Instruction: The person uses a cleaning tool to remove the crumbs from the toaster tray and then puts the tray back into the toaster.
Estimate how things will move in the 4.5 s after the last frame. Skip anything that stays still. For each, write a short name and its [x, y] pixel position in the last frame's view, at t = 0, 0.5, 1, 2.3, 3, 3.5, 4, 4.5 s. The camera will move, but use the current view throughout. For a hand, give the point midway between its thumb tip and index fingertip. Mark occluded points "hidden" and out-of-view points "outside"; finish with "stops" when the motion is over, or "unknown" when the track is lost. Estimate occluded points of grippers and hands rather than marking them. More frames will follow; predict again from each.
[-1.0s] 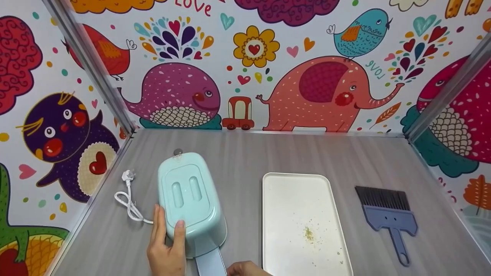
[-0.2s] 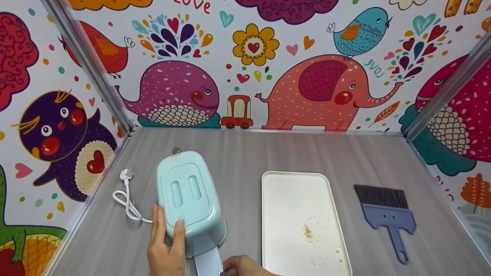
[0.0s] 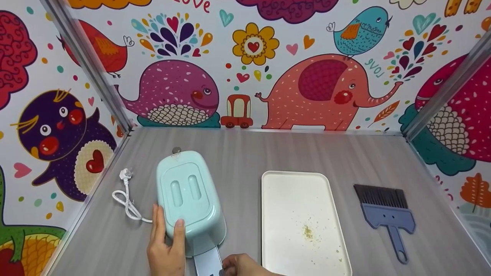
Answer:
toaster crumb tray: [209, 264] [208, 263] [208, 262] [207, 257] [206, 255] [205, 255] [204, 254] hidden
right hand: outside outside outside [214, 267] [215, 261] stops

